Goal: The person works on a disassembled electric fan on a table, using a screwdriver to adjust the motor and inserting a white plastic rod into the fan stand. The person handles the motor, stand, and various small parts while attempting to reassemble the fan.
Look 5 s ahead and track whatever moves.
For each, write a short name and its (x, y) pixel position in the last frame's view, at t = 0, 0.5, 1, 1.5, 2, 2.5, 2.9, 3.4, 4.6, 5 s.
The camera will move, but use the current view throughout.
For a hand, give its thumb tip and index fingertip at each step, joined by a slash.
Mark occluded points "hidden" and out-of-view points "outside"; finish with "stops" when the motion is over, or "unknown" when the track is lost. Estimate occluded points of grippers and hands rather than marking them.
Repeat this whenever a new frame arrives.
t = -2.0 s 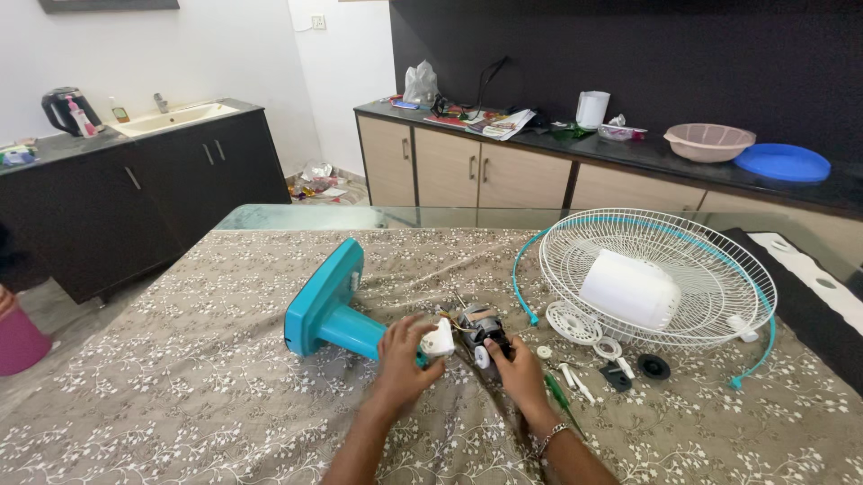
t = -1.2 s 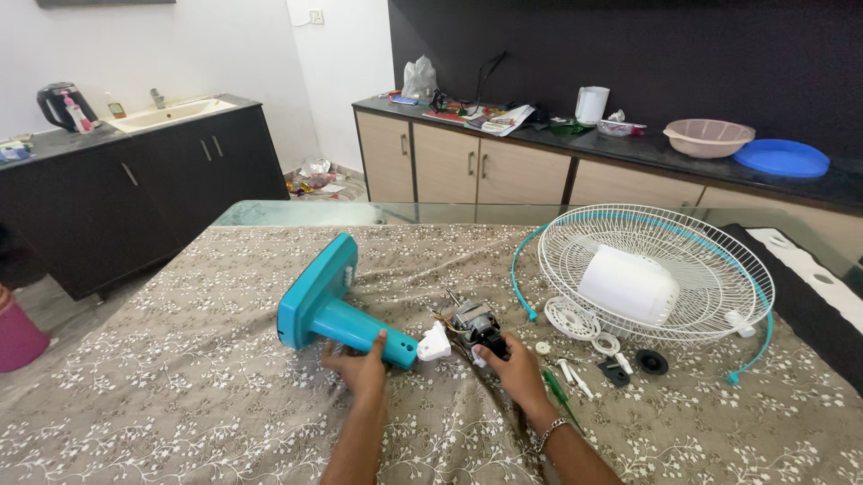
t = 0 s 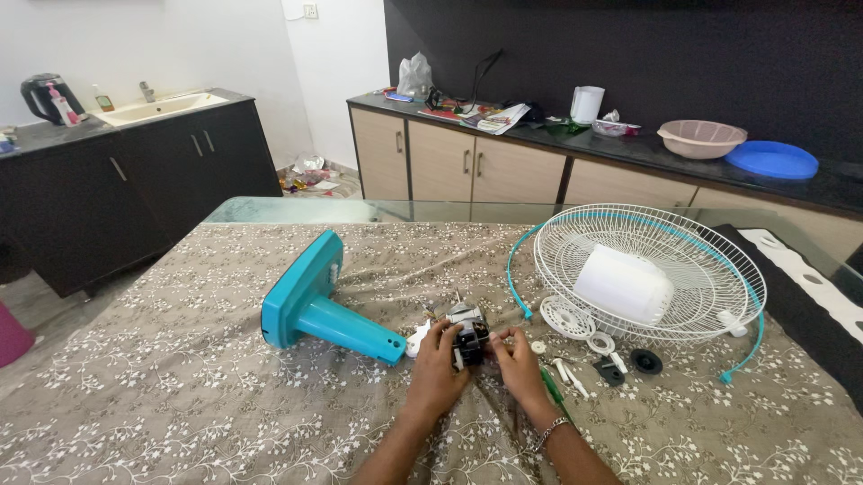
teal fan stand: (314, 304) (314, 304) (314, 304) (314, 304) (327, 301) stops
left hand: (466, 369)/(456, 323) (458, 372)/(440, 342) (449, 368)/(449, 340) (433, 350)/(443, 323) (407, 343)/(387, 335) (393, 318)/(391, 321) (449, 364)/(441, 325) (443, 357)/(435, 327) (441, 351)/(427, 335) (438, 356)/(425, 333)
right hand: (494, 335)/(495, 339) (478, 345)/(490, 298) (474, 358)/(480, 310) (464, 353)/(494, 329) (455, 362)/(486, 328) (457, 361)/(485, 327) (465, 349)/(485, 329) (533, 330)/(537, 332) (560, 364)/(570, 364) (577, 392)/(580, 382)

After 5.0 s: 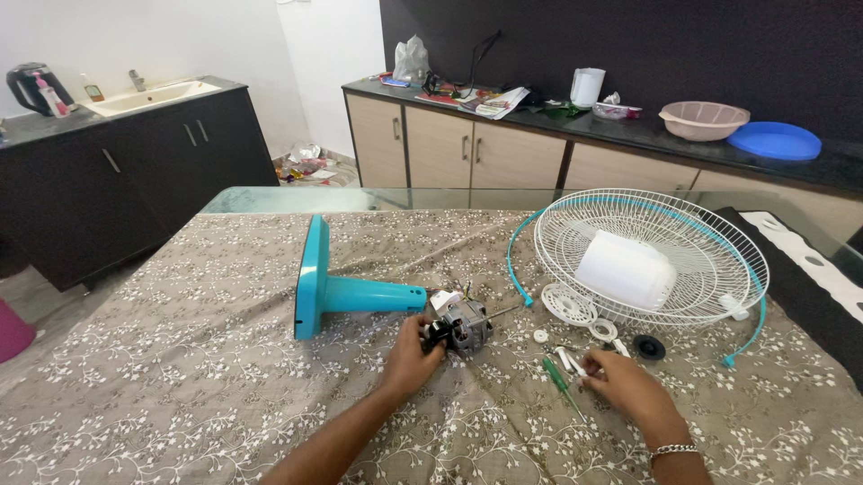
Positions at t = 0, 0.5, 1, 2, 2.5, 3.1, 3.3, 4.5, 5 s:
white plastic rod: (577, 366) (558, 334) (526, 322) (479, 362) (476, 342) (472, 344) (468, 344) (480, 352) (478, 348)
small white gear: (541, 335) (541, 335) (532, 334) (484, 333) (458, 332) (467, 343) (476, 345) (487, 353) (481, 349)
left hand: (442, 346)/(428, 323) (446, 345)/(426, 323) (451, 349)/(429, 322) (468, 386)/(464, 377) (460, 331)/(460, 332) (465, 347)/(465, 333) (471, 352)/(462, 326) (477, 360)/(478, 348) (468, 348)/(471, 342)
right hand: (581, 379)/(583, 370) (564, 341)/(572, 355) (518, 338)/(525, 337) (482, 380)/(488, 372) (490, 353)/(483, 334) (488, 357)/(488, 354) (489, 355)/(485, 346) (501, 345)/(501, 373) (536, 337)/(540, 343)

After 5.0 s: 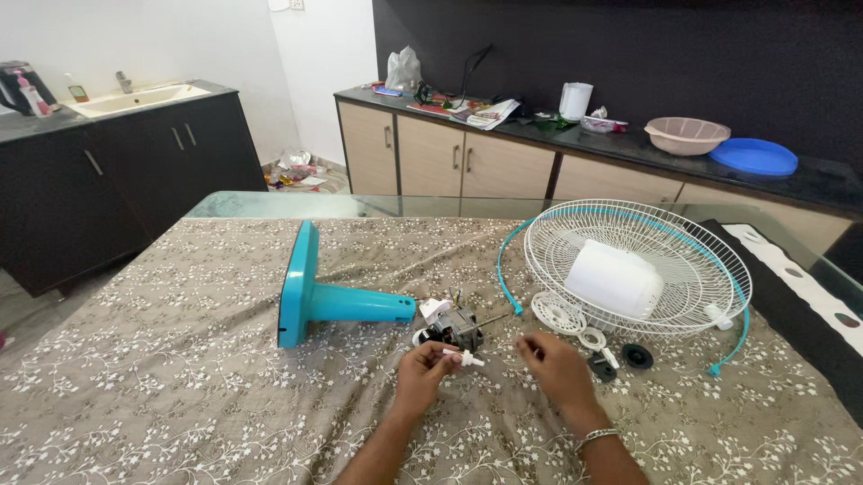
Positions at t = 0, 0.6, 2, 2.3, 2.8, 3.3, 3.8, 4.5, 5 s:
white plastic rod: (462, 357) (465, 359) (485, 386) (488, 388) (493, 386) (489, 390) (491, 385) (462, 363) (441, 352)
small white gear: (467, 358) (470, 360) hidden hidden hidden (495, 393) (497, 388) (471, 367) (441, 352)
left hand: (453, 357)/(456, 351) (458, 360)/(459, 353) (482, 393)/(481, 379) (478, 428)/(474, 394) (465, 478)/(471, 453) (437, 461)/(442, 427) (433, 455)/(437, 417) (430, 421)/(424, 385) (429, 350)/(427, 331)
right hand: (521, 346)/(525, 352) (626, 353)/(641, 353) (482, 400)/(485, 378) (488, 394)/(488, 380) (490, 393)/(490, 381) (482, 404)/(489, 386) (483, 399)/(488, 380) (478, 375)/(470, 347) (444, 364)/(449, 356)

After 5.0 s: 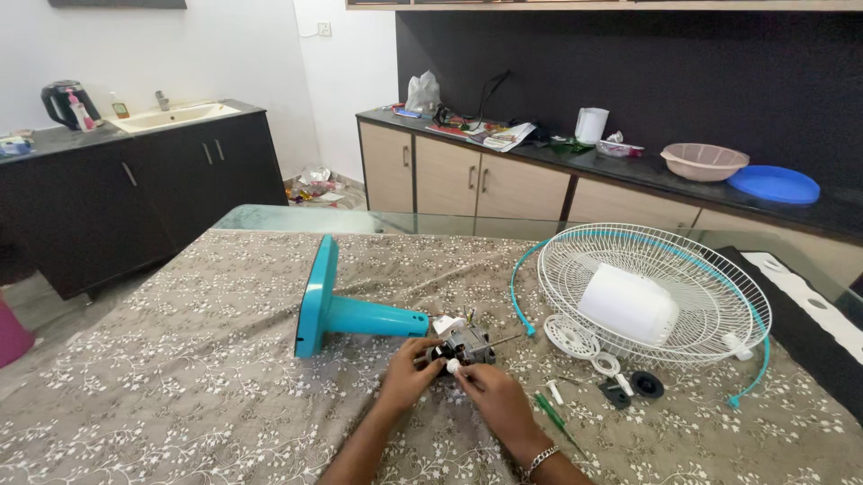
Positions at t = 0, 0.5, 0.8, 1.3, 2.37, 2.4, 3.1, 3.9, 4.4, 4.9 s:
white plastic rod: (454, 366) (449, 363) (445, 361) (444, 360) (444, 359) (444, 358) (442, 355) (421, 366) (433, 370) (434, 359)
black gearbox cover: (615, 395) (615, 395) (615, 395) (615, 395) (615, 395) (615, 395) (616, 392) (530, 366) (458, 364) (452, 358)
left hand: (443, 363)/(441, 345) (439, 362)/(437, 345) (432, 356)/(439, 347) (433, 354)/(433, 338) (457, 371)/(443, 343) (457, 370)/(445, 342) (444, 356)/(431, 339) (440, 361)/(436, 356) (455, 376)/(452, 360) (449, 376)/(442, 342)
right hand: (458, 378)/(463, 371) (455, 379)/(457, 370) (450, 378)/(450, 370) (452, 380)/(444, 363) (484, 374)/(490, 368) (490, 372)/(495, 368) (611, 413)/(623, 394) (548, 376)/(545, 373) (476, 375)/(473, 365) (467, 356)/(460, 351)

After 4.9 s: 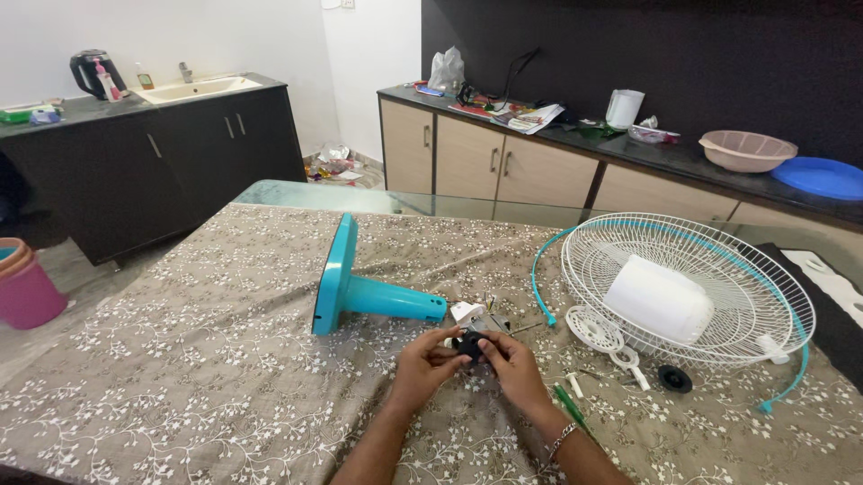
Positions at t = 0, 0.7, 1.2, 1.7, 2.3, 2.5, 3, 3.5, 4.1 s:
white plastic rod: (449, 344) hidden hidden hidden (464, 353) (465, 355) (464, 350) (463, 351) hidden
left hand: (465, 362)/(459, 327) (464, 369)/(462, 352) (461, 361)/(458, 335) (462, 359)/(463, 337) (465, 358)/(464, 338) stops
right hand: (483, 343)/(476, 337) (481, 360)/(480, 348) (486, 357)/(485, 350) (509, 342)/(512, 338) (580, 359)/(579, 353) (569, 363)/(570, 360) (558, 365)/(561, 362) (509, 345)/(508, 341) (472, 364)/(468, 357)

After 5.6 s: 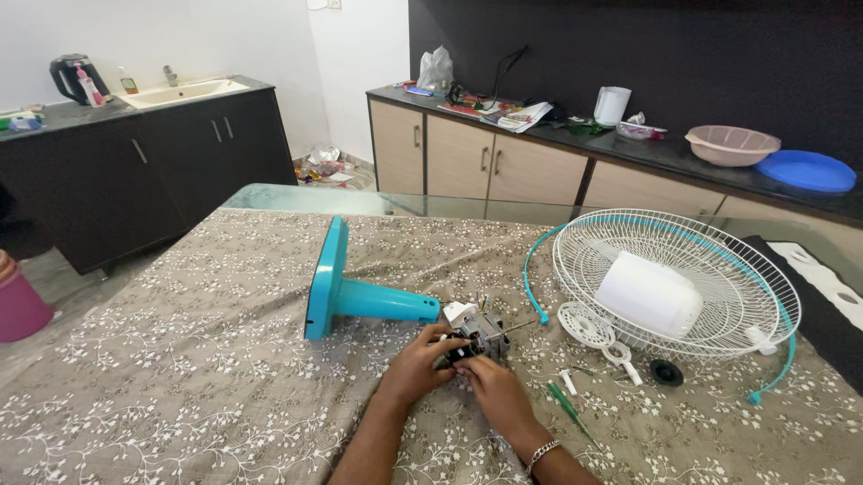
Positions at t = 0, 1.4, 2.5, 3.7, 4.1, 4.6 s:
green screwdriver: (566, 406) hidden (454, 377) (485, 401) (475, 379) (474, 381)
right hand: (465, 372)/(460, 364) (523, 374)/(533, 369) (468, 381)/(451, 373) (470, 385)/(468, 387) (470, 383)/(477, 381) (469, 384)/(480, 383)

